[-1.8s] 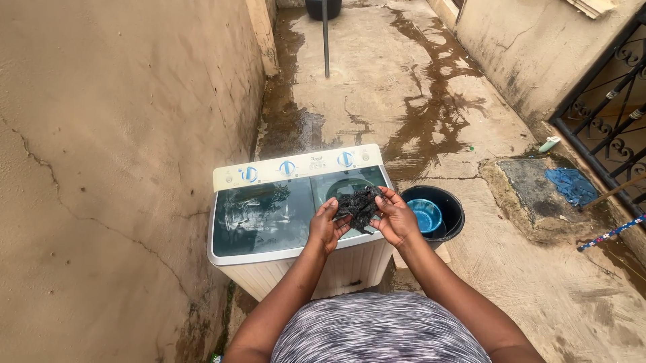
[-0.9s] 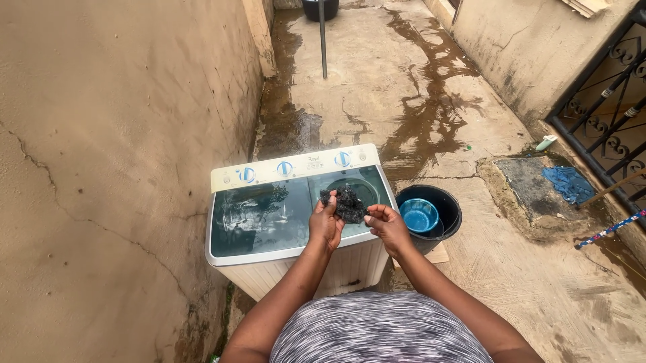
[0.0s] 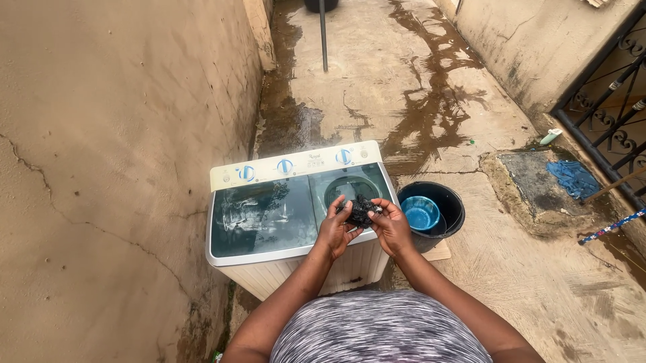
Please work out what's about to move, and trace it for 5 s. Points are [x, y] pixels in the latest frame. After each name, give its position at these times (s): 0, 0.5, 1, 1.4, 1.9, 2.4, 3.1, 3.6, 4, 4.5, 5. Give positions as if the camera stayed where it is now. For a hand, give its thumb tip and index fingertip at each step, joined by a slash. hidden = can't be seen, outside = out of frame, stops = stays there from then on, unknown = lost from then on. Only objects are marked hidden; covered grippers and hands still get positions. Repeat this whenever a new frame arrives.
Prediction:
black scrubbing cloth: [359, 212] [363, 214] [366, 218] [370, 220] [358, 247] [364, 241] [352, 245] [355, 244] [350, 243] [339, 239] [333, 241]
translucent spin tub lid with round window: [352, 195] [352, 195] [352, 195] [352, 195] [352, 195] [352, 195] [352, 195] [355, 188] [356, 179] [346, 158] [341, 149]
left hand: [347, 203]/[345, 196] [361, 211]/[364, 208] [363, 215]/[365, 213] [367, 215]/[367, 213] [356, 239]/[357, 238] [361, 232]/[358, 234] [351, 238]/[344, 235] [354, 238]/[346, 234] [349, 237]/[343, 234] [337, 233]/[338, 231] [329, 236]/[331, 234]
right hand: [372, 211]/[373, 200] [372, 212]/[375, 198] [370, 218]/[368, 204] [377, 220]/[373, 206] [421, 237]/[416, 233] [440, 242]/[435, 240] [397, 210]/[396, 210] [399, 198]/[401, 201] [400, 192]/[408, 182] [390, 155]/[390, 141] [381, 131]/[375, 122]

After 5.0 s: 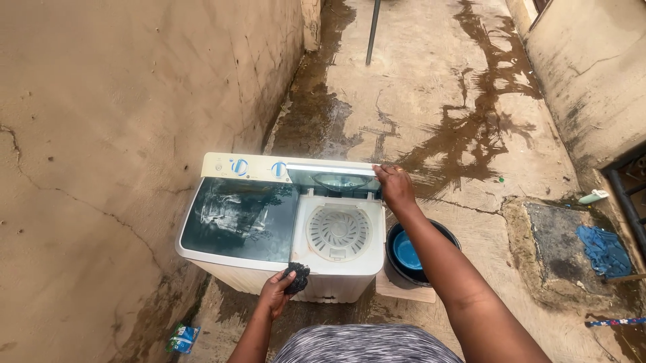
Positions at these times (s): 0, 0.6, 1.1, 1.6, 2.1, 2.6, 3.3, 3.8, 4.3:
black scrubbing cloth: [297, 277] [302, 269] [305, 210] [290, 161] [293, 147] [293, 163] [289, 146] [294, 157] [292, 154]
left hand: [293, 271]/[298, 268] [298, 262]/[301, 260] [298, 206]/[302, 204] [290, 160]/[286, 159] [294, 152]/[288, 140] [294, 164]/[292, 157] [293, 147]/[289, 136] [294, 158]/[293, 152] [294, 154]/[291, 145]
right hand: [378, 177]/[374, 166] [389, 158]/[378, 148] [382, 153]/[379, 147] [375, 154]/[377, 145] [378, 154]/[378, 145] [377, 152]/[378, 143] [374, 153]/[376, 144] [368, 147]/[376, 140] [366, 145]/[378, 139]

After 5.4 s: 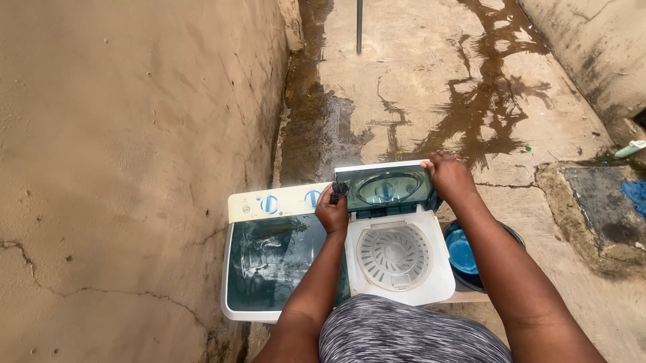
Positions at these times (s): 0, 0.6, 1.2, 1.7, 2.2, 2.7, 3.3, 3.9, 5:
left hand: [342, 192]/[337, 183] [346, 181]/[339, 174] [347, 187]/[342, 184] [350, 182]/[339, 170] [347, 190]/[341, 180] [351, 192]/[344, 184] [349, 179]/[339, 170] [348, 193]/[341, 184] [349, 190]/[341, 181]

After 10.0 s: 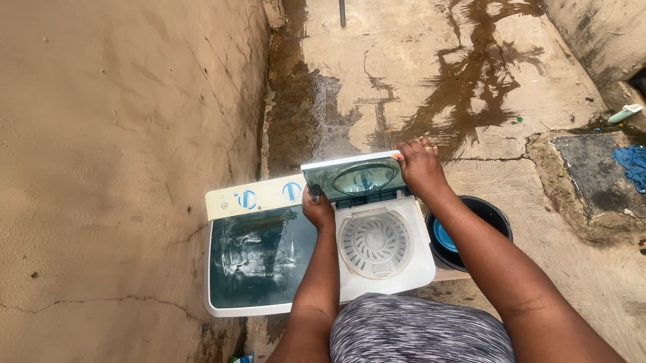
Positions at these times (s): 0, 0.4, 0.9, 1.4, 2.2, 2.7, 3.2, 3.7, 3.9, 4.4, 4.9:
black scrubbing cloth: [315, 193] [317, 193] [316, 189] [309, 179] [313, 191] [317, 197] [318, 200] [315, 193] [311, 189] [314, 194] [314, 197]
left hand: [317, 187]/[315, 182] [321, 192]/[314, 183] [319, 182]/[311, 174] [316, 177]/[304, 167] [319, 188]/[312, 180] [321, 193]/[318, 190] [323, 197]/[317, 192] [317, 186]/[310, 183] [314, 180]/[307, 177] [317, 188]/[312, 184] [318, 192]/[314, 189]

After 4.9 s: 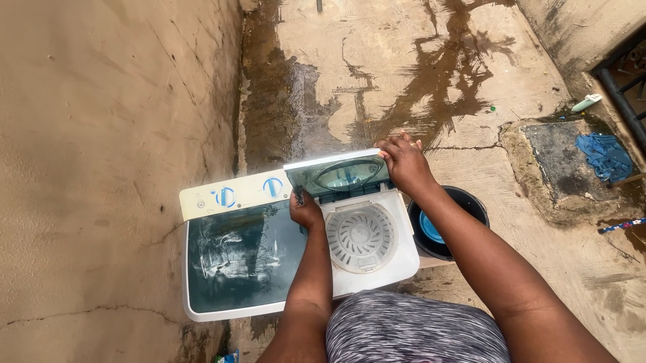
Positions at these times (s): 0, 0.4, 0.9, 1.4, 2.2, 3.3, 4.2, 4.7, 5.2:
black scrubbing cloth: [299, 195] [301, 199] [302, 200] [299, 195] [293, 182] [295, 185] [299, 193] stops
left hand: [302, 189]/[298, 186] [304, 194]/[300, 190] [307, 194]/[302, 192] [303, 188]/[295, 184] [299, 175]/[289, 171] [299, 178]/[297, 175] [306, 189]/[301, 183] [304, 190]/[295, 182] [305, 193]/[296, 189]

